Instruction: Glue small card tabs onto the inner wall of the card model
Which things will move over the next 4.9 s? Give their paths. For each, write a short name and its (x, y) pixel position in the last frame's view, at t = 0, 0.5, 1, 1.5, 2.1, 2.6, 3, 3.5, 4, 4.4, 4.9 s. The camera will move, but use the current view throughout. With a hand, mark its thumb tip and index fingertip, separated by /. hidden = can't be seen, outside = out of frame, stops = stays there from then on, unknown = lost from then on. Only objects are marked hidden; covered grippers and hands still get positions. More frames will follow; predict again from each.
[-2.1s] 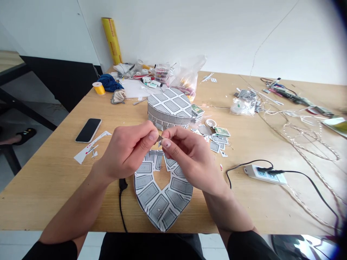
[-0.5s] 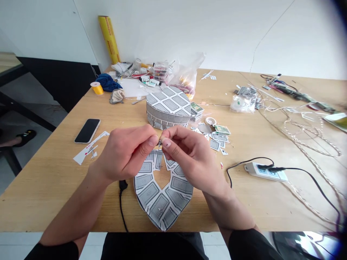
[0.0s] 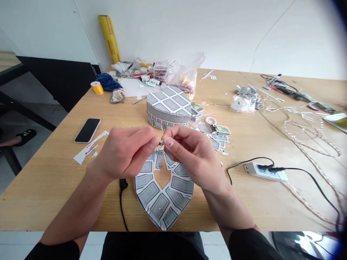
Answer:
red utility knife: (159, 142) (155, 137) (134, 142) (134, 140) (141, 151) (139, 155) (139, 156) (140, 156) (141, 151) (156, 134) (155, 140)
small card tab: (162, 142) (162, 138) (159, 137) (160, 135) (156, 144) (154, 149) (154, 150) (155, 147) (162, 136) (158, 138) (165, 134)
left hand: (154, 139)/(149, 152) (150, 133)/(149, 145) (156, 139)/(152, 144) (156, 136)/(153, 140) (154, 131)/(151, 148) (152, 138)/(146, 157) (152, 139)/(147, 158) (151, 138)/(148, 156) (151, 131)/(150, 149) (151, 131)/(152, 145) (152, 135)/(151, 149)
right hand: (156, 144)/(162, 144) (158, 144)/(165, 142) (155, 142)/(159, 142) (155, 144)/(160, 139) (152, 151)/(158, 149) (154, 158)/(157, 152) (152, 160)/(157, 153) (151, 156)/(156, 150) (159, 141)/(164, 140) (155, 141)/(158, 142) (166, 133)/(166, 136)

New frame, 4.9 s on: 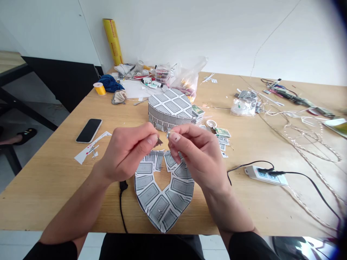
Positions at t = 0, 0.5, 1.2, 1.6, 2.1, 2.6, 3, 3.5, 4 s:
small card tab: (168, 135) (161, 139) (160, 140) (160, 141) (161, 141) (160, 142) (161, 141) (162, 141) (162, 144)
right hand: (169, 135)/(169, 138) (160, 141)/(162, 143) (159, 142)/(162, 144) (157, 147)/(162, 144) (157, 147)/(162, 144) (157, 147)/(163, 144) (158, 146)/(164, 142) (158, 147)/(162, 145) (157, 151)/(162, 148)

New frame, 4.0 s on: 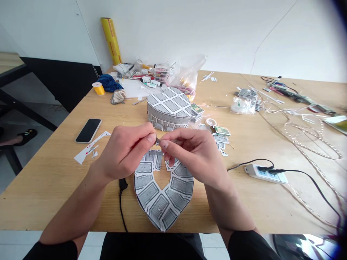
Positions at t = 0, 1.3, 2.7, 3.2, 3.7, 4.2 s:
red utility knife: (157, 141) (155, 139) (110, 155) (110, 154) (113, 154) (115, 152)
small card tab: (160, 143) (158, 143) (207, 143) (211, 144) (205, 140) (212, 144)
left hand: (152, 136)/(148, 152) (150, 135)/(149, 149) (118, 138)/(122, 136) (117, 139)/(117, 138) (120, 139)/(120, 139) (119, 132)/(124, 134)
right hand: (154, 151)/(159, 147) (154, 149)/(158, 145) (203, 140)/(204, 138) (204, 140)/(210, 137) (200, 140)/(205, 136) (206, 144)/(211, 137)

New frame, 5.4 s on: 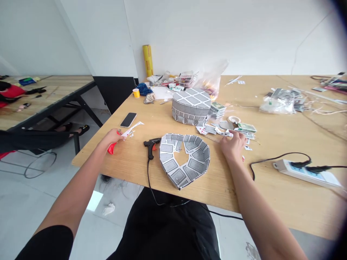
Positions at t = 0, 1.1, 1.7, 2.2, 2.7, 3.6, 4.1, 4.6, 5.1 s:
red utility knife: (113, 145) (167, 109) (161, 111) (160, 132) (160, 133) (174, 118) (174, 121) (177, 120) (177, 121)
small card tab: (229, 135) (208, 122) (206, 113) (199, 139) (198, 142) (200, 131) stops
long white card strip with black lettering: (132, 129) (187, 114) (205, 110) (203, 130) (200, 131) (206, 103) (198, 102) (197, 99) (194, 100)
cut playing card piece with red pips: (125, 135) (181, 114) (171, 114) (188, 129) stops
left hand: (126, 130)/(125, 130) (180, 111)/(179, 107) (169, 114)/(168, 111) (170, 121)/(168, 129) (165, 131)/(163, 134) (184, 106)/(181, 116) (187, 110)/(184, 119) (189, 109)/(180, 121) (191, 111)/(179, 122)
right hand: (225, 138)/(227, 132) (196, 117)/(194, 120) (207, 104)/(202, 109) (202, 124)/(204, 129) (197, 132)/(200, 131) (189, 112)/(192, 108) (184, 114)/(187, 112) (185, 113)/(188, 117) (186, 109)/(188, 117)

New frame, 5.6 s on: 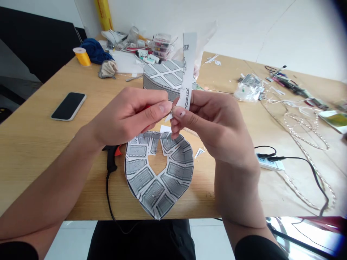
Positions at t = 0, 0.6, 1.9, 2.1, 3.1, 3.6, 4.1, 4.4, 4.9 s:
red utility knife: (152, 124) (148, 124) (134, 117) (137, 121) (139, 126) (135, 126) (136, 126) (141, 126) (138, 122)
long white card strip with black lettering: (187, 75) (185, 76) (194, 84) (189, 86) (187, 92) (189, 86) (190, 88) (210, 77) (186, 91)
left hand: (173, 106)/(148, 128) (172, 105)/(146, 126) (160, 91)/(142, 113) (162, 95)/(145, 119) (166, 104)/(141, 126) (164, 106)/(137, 126) (162, 106)/(138, 127) (162, 111)/(138, 130) (165, 101)/(149, 124)
right hand: (173, 103)/(173, 120) (168, 105)/(169, 120) (166, 103)/(168, 111) (161, 110)/(163, 115) (159, 117)/(165, 125) (159, 114)/(169, 125) (160, 114)/(167, 124) (176, 98)/(180, 111) (157, 116)/(165, 125)

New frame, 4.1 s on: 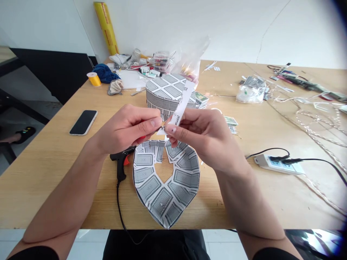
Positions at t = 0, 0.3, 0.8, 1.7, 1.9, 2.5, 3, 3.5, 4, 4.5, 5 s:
red utility knife: (141, 139) (145, 138) (142, 135) (143, 139) (144, 142) (141, 133) (141, 137) (142, 137) (140, 140) (141, 141) (158, 131)
long white card strip with black lettering: (182, 105) (197, 96) (180, 107) (182, 106) (198, 94) (180, 103) (175, 105) stops
left hand: (162, 120)/(142, 139) (162, 124)/(143, 141) (164, 117)/(152, 136) (163, 120)/(144, 140) (163, 129)/(142, 146) (160, 111)/(148, 135) (162, 118)/(142, 139) (163, 119)/(143, 139) (162, 126)/(142, 143) (161, 125)/(141, 144) (160, 124)/(136, 143)
right hand: (159, 129)/(167, 135) (170, 115)/(177, 123) (157, 130)/(166, 136) (159, 127)/(169, 136) (172, 114)/(178, 122) (158, 126)/(165, 128) (160, 128)/(164, 130) (160, 132)/(162, 131) (159, 136)/(161, 134) (157, 135)/(158, 132) (153, 132)/(160, 134)

